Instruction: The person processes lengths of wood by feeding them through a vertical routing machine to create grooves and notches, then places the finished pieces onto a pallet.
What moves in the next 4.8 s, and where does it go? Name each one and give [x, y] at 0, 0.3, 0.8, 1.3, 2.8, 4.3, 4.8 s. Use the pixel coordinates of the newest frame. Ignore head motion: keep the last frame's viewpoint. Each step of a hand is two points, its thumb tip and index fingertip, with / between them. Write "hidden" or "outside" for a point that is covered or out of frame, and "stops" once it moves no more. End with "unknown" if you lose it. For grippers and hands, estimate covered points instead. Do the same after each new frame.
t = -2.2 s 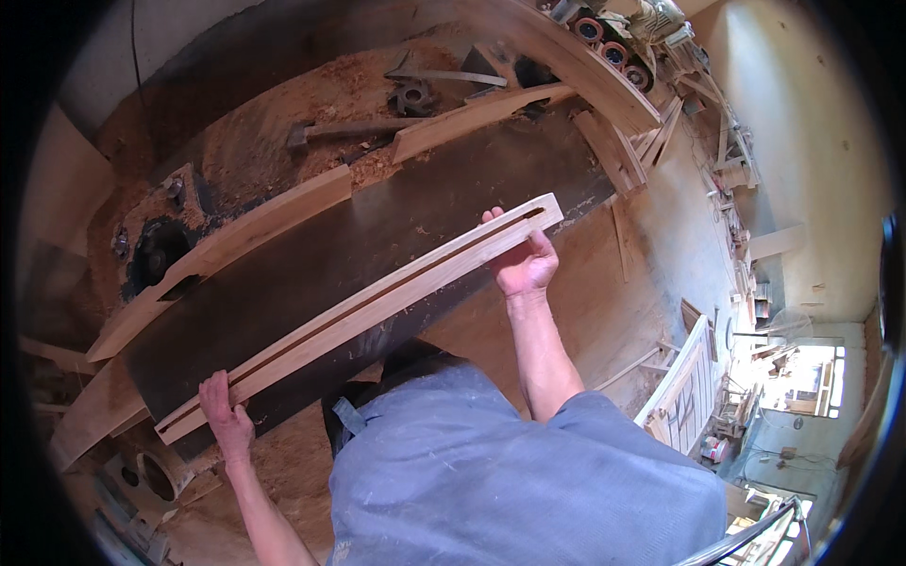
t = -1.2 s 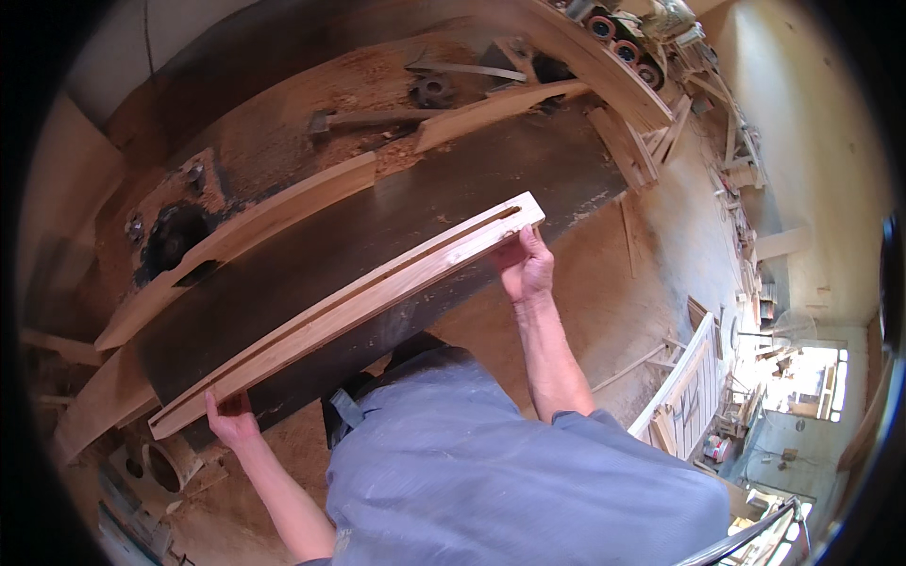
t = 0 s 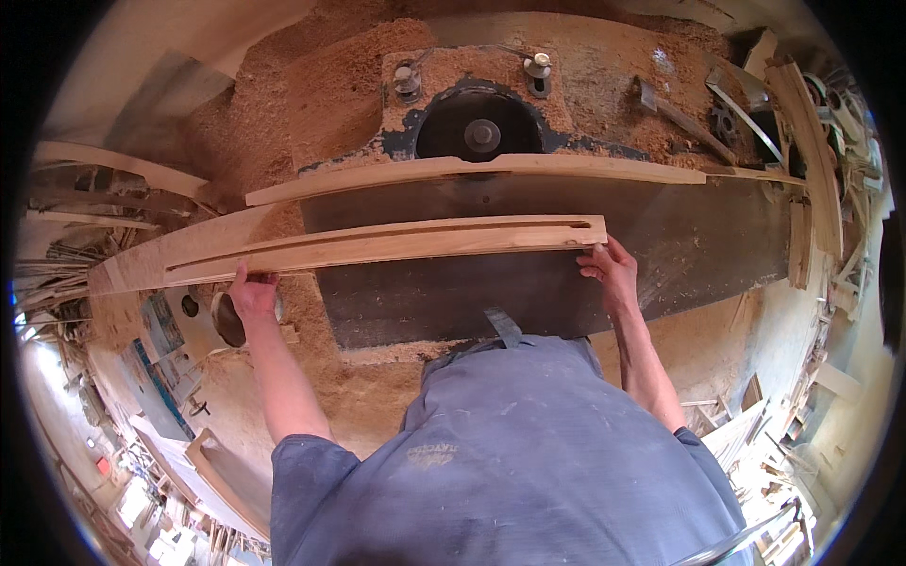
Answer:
long grooved wooden rail: [382, 242] [392, 241] [377, 235] [359, 223] [337, 218] [541, 388] [689, 441]
left hand: [237, 266]/[242, 260] [239, 263]/[246, 262] [240, 242]/[245, 244] [256, 221]/[256, 226] [239, 215]/[238, 227] [285, 339]/[281, 305] [714, 357]/[709, 336]
right hand: [594, 243]/[589, 232] [591, 235]/[584, 232] [564, 238]/[560, 239] [534, 225]/[536, 227] [507, 201]/[508, 205] [620, 363]/[615, 356] [629, 442]/[651, 428]

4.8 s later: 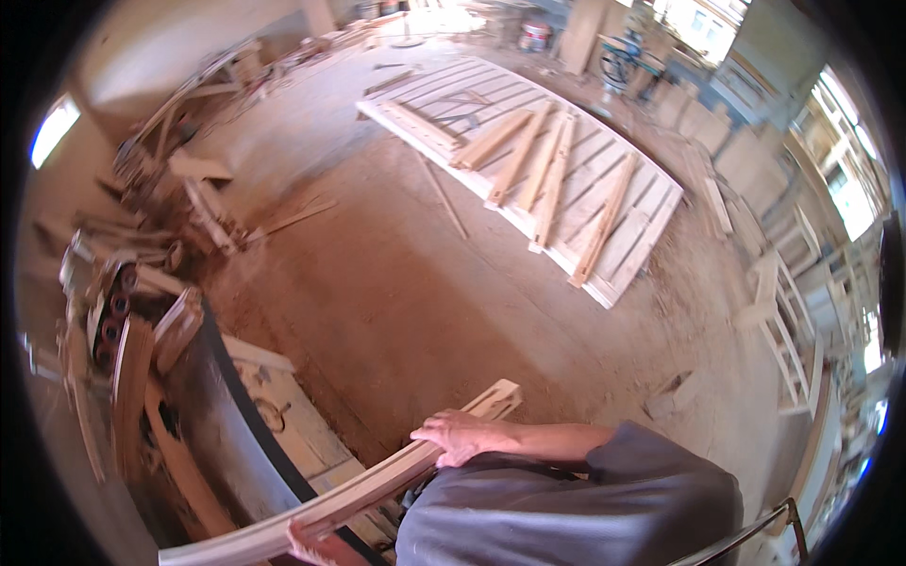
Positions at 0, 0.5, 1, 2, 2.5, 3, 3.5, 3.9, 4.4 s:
long grooved wooden rail: [361, 491] [387, 268] [548, 263] [618, 199] [618, 199] [618, 199] [618, 199] [618, 199] hidden
long wooden rail with three mortises: [555, 178] [555, 178] [555, 178] [554, 179] [547, 175] [520, 195] [444, 179] [300, 341] [374, 447]
left hand: [293, 517]/[291, 507] [389, 278]/[395, 272] [452, 281]/[452, 276] [429, 263]/[414, 260] [510, 231]/[486, 223] [460, 264]/[451, 270] [431, 313]/[405, 312] [303, 318]/[277, 312] [339, 477]/[313, 476]
right hand: [444, 463]/[418, 433] [476, 376]/[480, 360] [526, 328]/[538, 333] [533, 229]/[549, 229] [511, 215]/[513, 217] [528, 184]/[521, 191] [436, 204]/[437, 194] [360, 323]/[334, 294] [374, 217]/[381, 222]

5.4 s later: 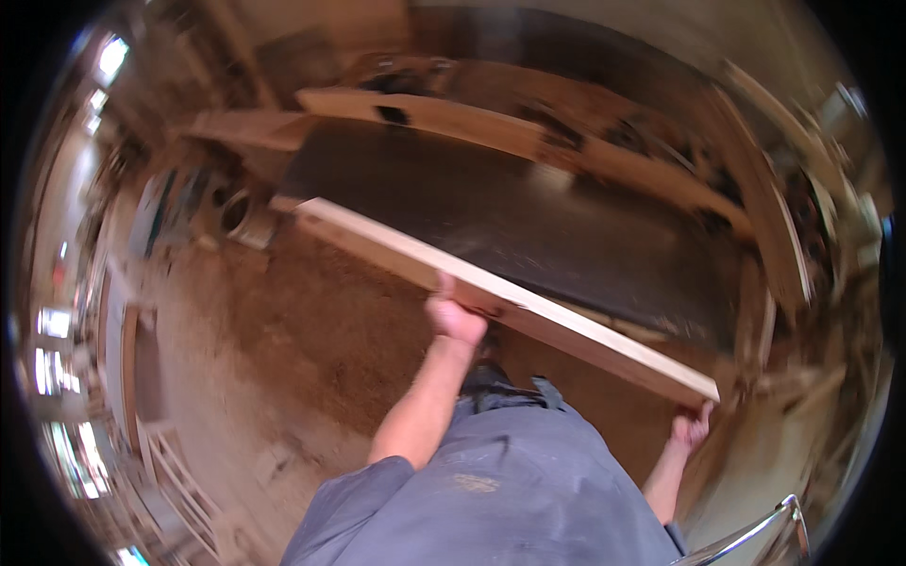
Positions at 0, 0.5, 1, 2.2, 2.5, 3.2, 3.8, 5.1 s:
long wooden rail with three mortises: [503, 301] [509, 254] [509, 215] [515, 220] [513, 221] [514, 220] [520, 211] [495, 186]
left hand: [438, 270]/[460, 259] [484, 228]/[491, 224] [479, 201]/[479, 204] [362, 152]/[351, 152] [363, 150]/[352, 149] [365, 144]/[355, 147] [418, 161]/[396, 156] [393, 151]/[373, 149]
right hand: [711, 405]/[711, 393] [714, 343]/[709, 337] [709, 288]/[702, 290] [733, 290]/[721, 303] [733, 298]/[724, 309] [736, 298]/[726, 307] [722, 279]/[719, 290] [704, 261]/[701, 268]

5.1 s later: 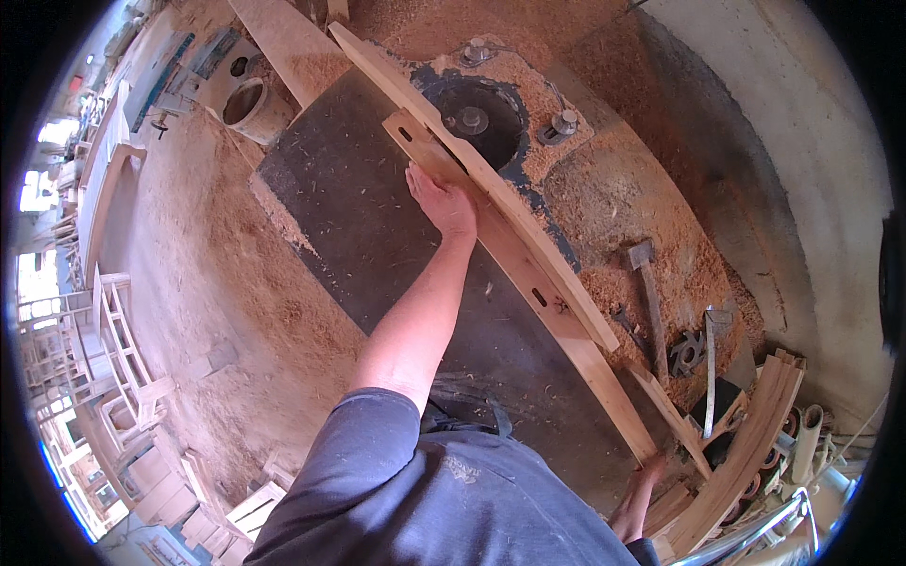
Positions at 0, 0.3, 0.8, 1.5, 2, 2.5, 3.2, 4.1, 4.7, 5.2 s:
long wooden rail with three mortises: [535, 286] [529, 276] [535, 276] [521, 263] [497, 228] [478, 202] [462, 179] [454, 176] [438, 154] [413, 128]
left hand: [439, 182]/[414, 162] [436, 173]/[411, 151] [494, 231]/[462, 212] [489, 229]/[458, 211] [461, 193]/[431, 178] [434, 163]/[410, 151] [415, 136]/[396, 126] [454, 196]/[437, 178] [430, 164]/[428, 152] [398, 132]/[399, 129]
right hand: [663, 449]/[656, 451] [661, 448]/[651, 450] [651, 448]/[647, 449] [641, 441]/[639, 447] [632, 424]/[630, 433] [620, 411]/[620, 419] [606, 394]/[607, 397] [584, 392]/[580, 389] [566, 364]/[563, 363] [540, 329]/[536, 326]

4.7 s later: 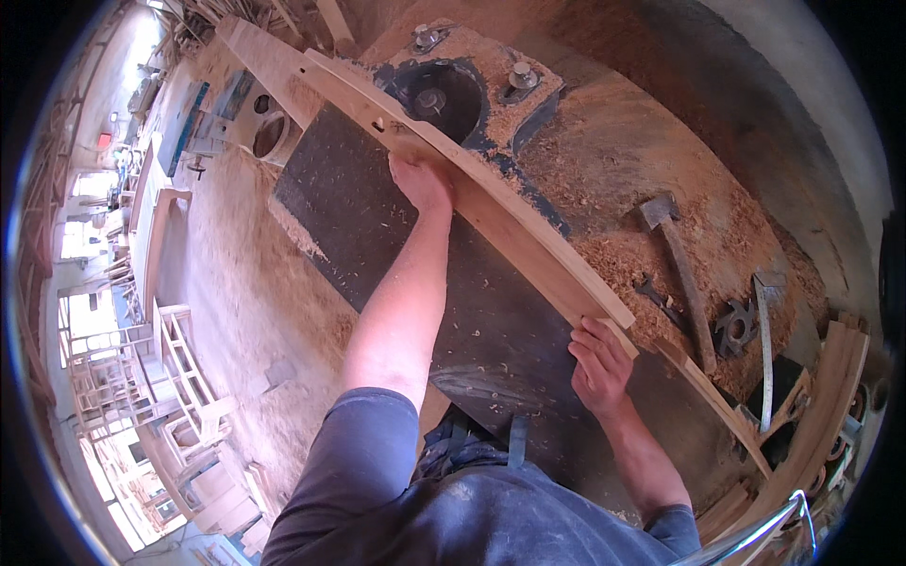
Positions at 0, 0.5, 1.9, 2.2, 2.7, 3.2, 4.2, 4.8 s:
long wooden rail with three mortises: [408, 144] [383, 125] [383, 124] [376, 123] [361, 109] [355, 100] [334, 96] [328, 94]
left hand: [416, 158]/[414, 147] [384, 135]/[386, 132] [381, 125]/[375, 119] [385, 128]/[375, 124] [374, 120]/[368, 118] [369, 104]/[366, 107] [349, 105]/[342, 100] [339, 96]/[323, 105]
right hand: [584, 350]/[578, 347] [547, 311]/[539, 307] [469, 241]/[457, 228] [461, 240]/[457, 232] [439, 221]/[439, 216] [425, 207]/[420, 196] [397, 184]/[394, 176] [390, 184]/[384, 175]

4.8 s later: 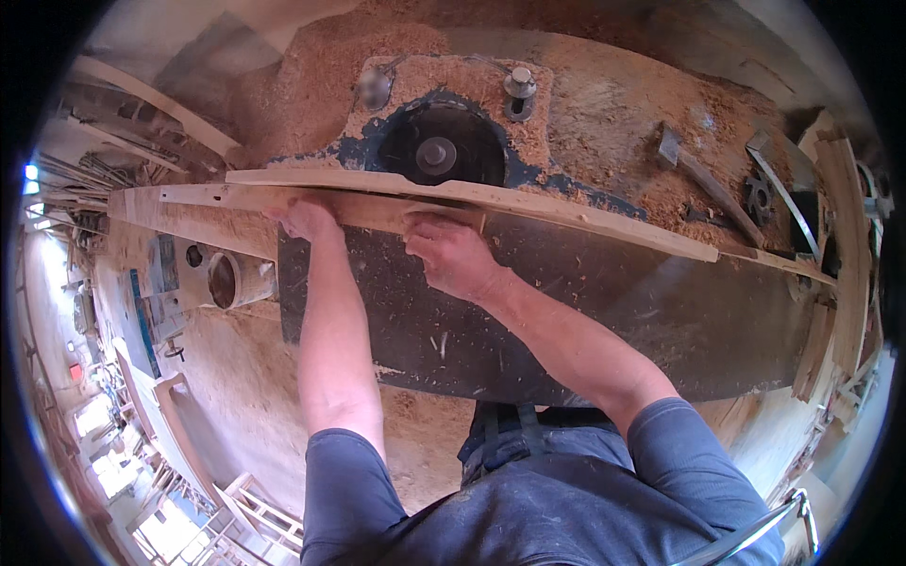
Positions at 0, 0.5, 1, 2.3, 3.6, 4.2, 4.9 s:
long wooden rail with three mortises: [287, 200] [307, 217] [304, 215] [312, 194] [302, 211] [324, 283] [413, 408]
left hand: [291, 195]/[277, 213] [327, 208]/[282, 216] [322, 211]/[285, 223] [331, 192]/[312, 190] [337, 203]/[285, 214] [343, 294]/[313, 278] [466, 405]/[432, 365]
right hand: [428, 257]/[419, 251] [408, 315]/[411, 308] [412, 317]/[412, 309] [450, 254]/[437, 246] [418, 308]/[397, 300] [473, 386]/[474, 358] [582, 454]/[588, 436]

